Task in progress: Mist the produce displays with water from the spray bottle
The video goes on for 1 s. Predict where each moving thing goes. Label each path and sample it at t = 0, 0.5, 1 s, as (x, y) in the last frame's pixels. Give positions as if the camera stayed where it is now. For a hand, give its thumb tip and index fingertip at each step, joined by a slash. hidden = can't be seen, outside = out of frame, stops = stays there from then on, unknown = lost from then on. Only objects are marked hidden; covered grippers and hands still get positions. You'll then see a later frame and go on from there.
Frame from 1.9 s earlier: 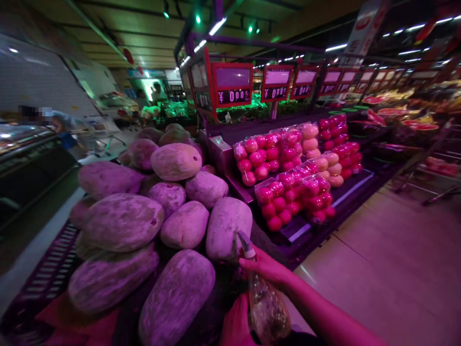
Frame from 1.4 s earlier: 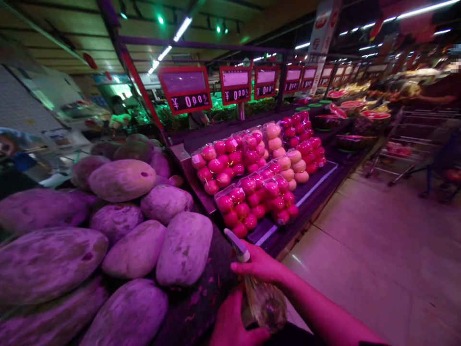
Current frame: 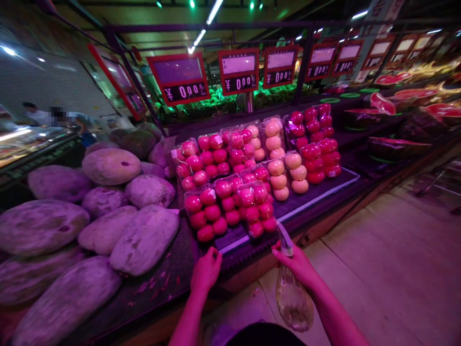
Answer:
clear plastic spray bottle: (292, 287) (270, 281) (224, 256)
right hand: (271, 250)/(274, 248) (250, 256)/(252, 249) (199, 244)/(201, 233)

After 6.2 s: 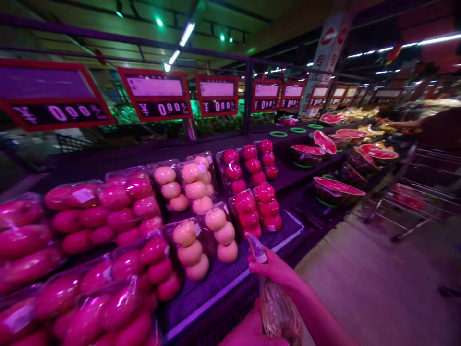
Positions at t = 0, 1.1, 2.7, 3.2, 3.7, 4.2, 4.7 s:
clear plastic spray bottle: (274, 302) (267, 274) (390, 287) (353, 253) (296, 224) (309, 204) (285, 200)
left hand: outside/(292, 286) (279, 302)/(273, 270) unknown
right hand: (248, 267)/(250, 255) (236, 249)/(237, 238) (368, 268)/(356, 251) (341, 240)/(319, 223) (282, 210)/(275, 204) (296, 185)/(289, 189) (273, 182)/(268, 183)

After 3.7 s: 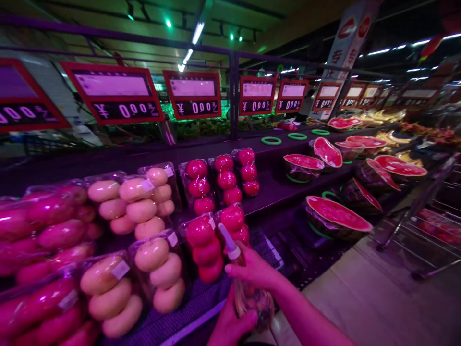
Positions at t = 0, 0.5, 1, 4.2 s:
clear plastic spray bottle: (248, 286) (275, 253) (245, 241) hidden
left hand: (253, 315)/(251, 277) (277, 267)/(273, 247) (245, 249)/(235, 237) unknown
right hand: (226, 265)/(227, 248) (257, 224)/(257, 223) (226, 217)/(226, 214) unknown

